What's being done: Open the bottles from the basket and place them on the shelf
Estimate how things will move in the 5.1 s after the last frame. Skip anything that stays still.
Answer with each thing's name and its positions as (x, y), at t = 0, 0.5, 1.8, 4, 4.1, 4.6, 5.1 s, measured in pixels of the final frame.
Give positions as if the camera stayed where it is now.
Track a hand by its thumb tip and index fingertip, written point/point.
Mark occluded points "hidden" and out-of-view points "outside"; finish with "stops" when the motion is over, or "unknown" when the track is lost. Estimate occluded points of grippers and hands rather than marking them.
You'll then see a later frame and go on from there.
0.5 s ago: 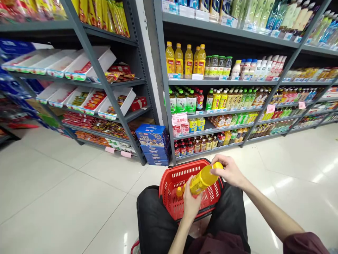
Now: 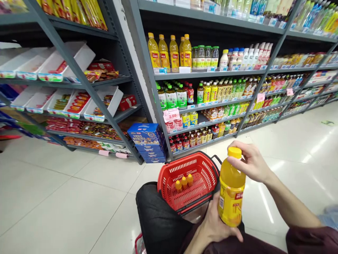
orange juice bottle with yellow cap: (232, 188) (236, 197) (238, 202) (235, 200) (237, 200) stops
right hand: (224, 159)/(231, 161) (230, 147)/(231, 150) (231, 146)/(230, 149) (240, 143)/(237, 150) (242, 143)/(240, 151) (241, 142)/(239, 151) (245, 143)/(245, 152)

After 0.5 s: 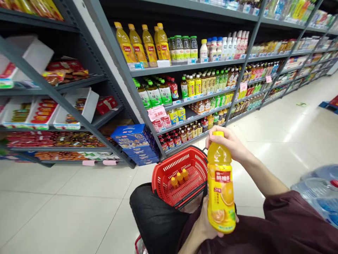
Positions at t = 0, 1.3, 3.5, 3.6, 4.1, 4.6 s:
left hand: (220, 241)/(236, 218) (222, 244)/(239, 230) (200, 222)/(233, 238) (204, 231)/(234, 243) unknown
right hand: (209, 137)/(212, 141) (210, 136)/(211, 139) (218, 132)/(218, 139) (219, 132)/(220, 140) (219, 132)/(219, 140) (223, 131)/(225, 140)

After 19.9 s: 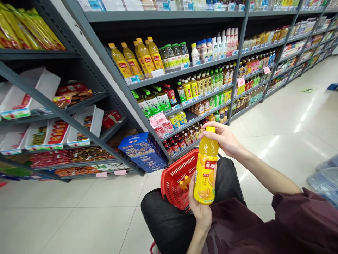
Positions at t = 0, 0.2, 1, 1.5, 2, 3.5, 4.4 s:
orange juice bottle with yellow cap: (206, 167) (210, 167) (209, 171) (211, 171) (206, 168) (213, 166) (210, 164)
left hand: (204, 192)/(193, 181) (206, 194)/(202, 187) (206, 200)/(194, 177) (207, 200)/(196, 178) (205, 195)/(198, 179) (206, 193)/(205, 196) (205, 188)/(197, 175)
right hand: (203, 133)/(202, 129) (204, 132)/(202, 129) (201, 135)/(200, 133) (202, 136)/(200, 133) (202, 135)/(201, 131) (203, 134)/(204, 125) (207, 129)/(210, 129)

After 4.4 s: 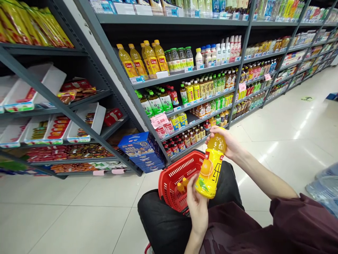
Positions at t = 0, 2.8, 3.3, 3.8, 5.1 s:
orange juice bottle with yellow cap: (211, 164) (135, 62) (135, 63) (136, 63) hidden
right hand: (210, 131)/(213, 130) (134, 69)/(140, 63) (137, 72)/(141, 65) (161, 132)/(161, 132) (184, 187)/(185, 185)

